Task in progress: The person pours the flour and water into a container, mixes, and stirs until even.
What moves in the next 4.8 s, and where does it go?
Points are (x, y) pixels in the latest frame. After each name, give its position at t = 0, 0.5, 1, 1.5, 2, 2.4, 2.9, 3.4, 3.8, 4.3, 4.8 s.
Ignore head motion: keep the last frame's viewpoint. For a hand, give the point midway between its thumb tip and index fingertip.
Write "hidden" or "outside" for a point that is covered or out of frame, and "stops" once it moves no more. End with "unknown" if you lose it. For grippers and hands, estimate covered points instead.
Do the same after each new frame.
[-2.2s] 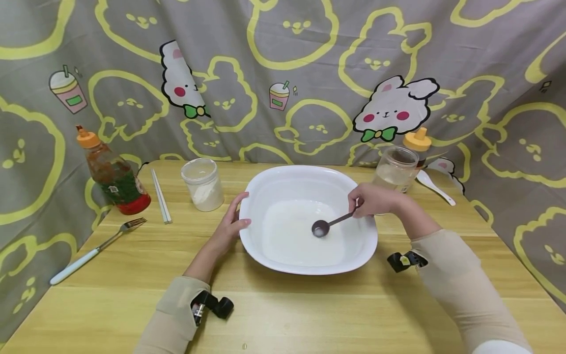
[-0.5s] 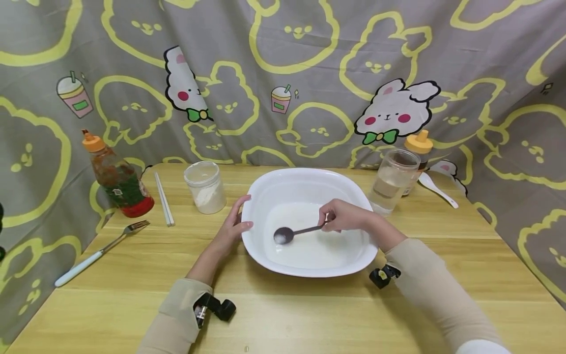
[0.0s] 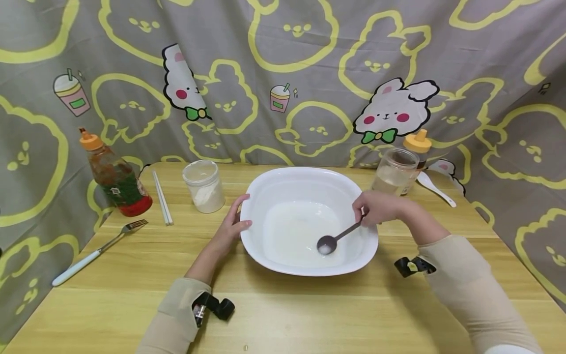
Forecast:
dark brown spoon: (341, 235) (314, 210) (311, 243) (334, 216) (293, 230) (329, 244) (333, 211) (297, 229) (337, 248) (340, 206) (299, 208)
right hand: (363, 225) (334, 211) (334, 237) (355, 211) (316, 227) (350, 234) (353, 207) (320, 228) (359, 234) (359, 202) (317, 211)

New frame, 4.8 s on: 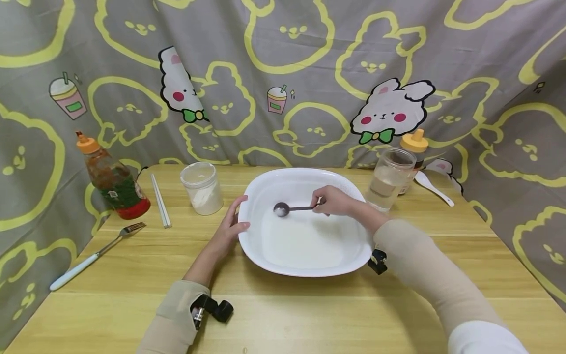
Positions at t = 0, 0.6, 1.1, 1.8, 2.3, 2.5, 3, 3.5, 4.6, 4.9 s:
dark brown spoon: (297, 208) (324, 250) (340, 210) (288, 228) (330, 246) (342, 228) (304, 209) (309, 251) (293, 211) (288, 233)
right hand: (315, 212) (345, 237) (360, 207) (310, 226) (352, 234) (363, 219) (321, 213) (331, 241) (311, 214) (309, 231)

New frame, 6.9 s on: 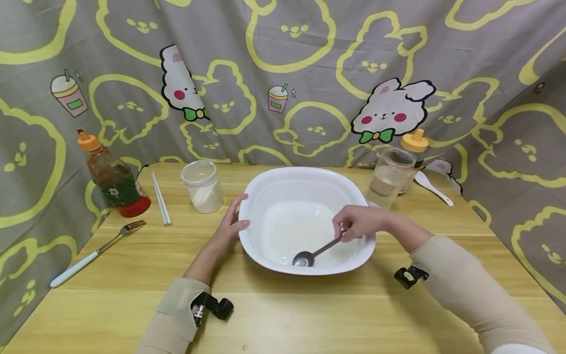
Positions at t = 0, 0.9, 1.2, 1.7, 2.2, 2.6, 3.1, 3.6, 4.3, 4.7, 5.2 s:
dark brown spoon: (319, 251) (329, 201) (295, 212) (318, 249) (344, 213) (306, 215) (330, 214) (312, 228) (302, 220) (334, 218) (309, 229)
right hand: (342, 241) (343, 203) (312, 216) (340, 240) (362, 207) (327, 216) (348, 211) (334, 223) (323, 220) (351, 215) (333, 226)

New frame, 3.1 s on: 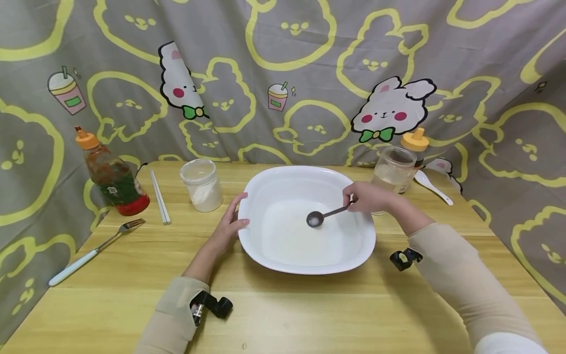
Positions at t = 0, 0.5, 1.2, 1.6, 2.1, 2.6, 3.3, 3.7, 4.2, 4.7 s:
dark brown spoon: (330, 213) (312, 227) (302, 219) (334, 218) (309, 229) (317, 208) (331, 210) (300, 223) (335, 222) (300, 216)
right hand: (348, 210) (334, 222) (323, 219) (351, 214) (332, 225) (334, 211) (347, 211) (320, 223) (356, 217) (321, 219)

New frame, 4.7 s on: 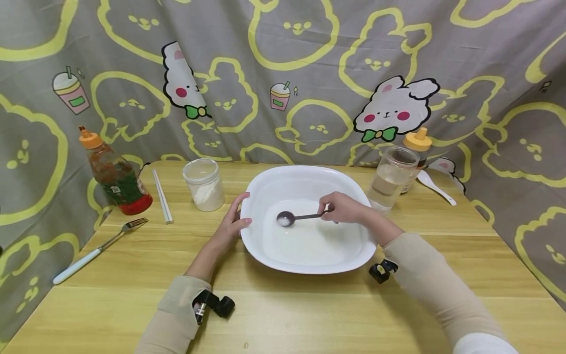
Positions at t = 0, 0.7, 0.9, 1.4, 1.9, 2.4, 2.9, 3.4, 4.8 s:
dark brown spoon: (302, 216) (345, 238) (349, 219) (314, 204) (299, 236) (338, 221) (304, 218) (332, 246) (329, 245)
right hand: (323, 219) (367, 224) (370, 212) (329, 207) (322, 234) (359, 217) (324, 220) (354, 233) (350, 234)

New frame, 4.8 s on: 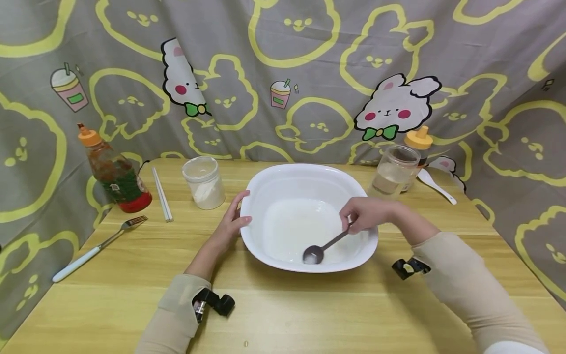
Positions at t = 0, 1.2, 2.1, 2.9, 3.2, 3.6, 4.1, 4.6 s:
dark brown spoon: (329, 244) (306, 241) (309, 204) (337, 232) (333, 205) (296, 213) (320, 245) (334, 211)
right hand: (350, 232) (328, 234) (324, 205) (357, 222) (351, 204) (315, 214) (343, 237) (353, 209)

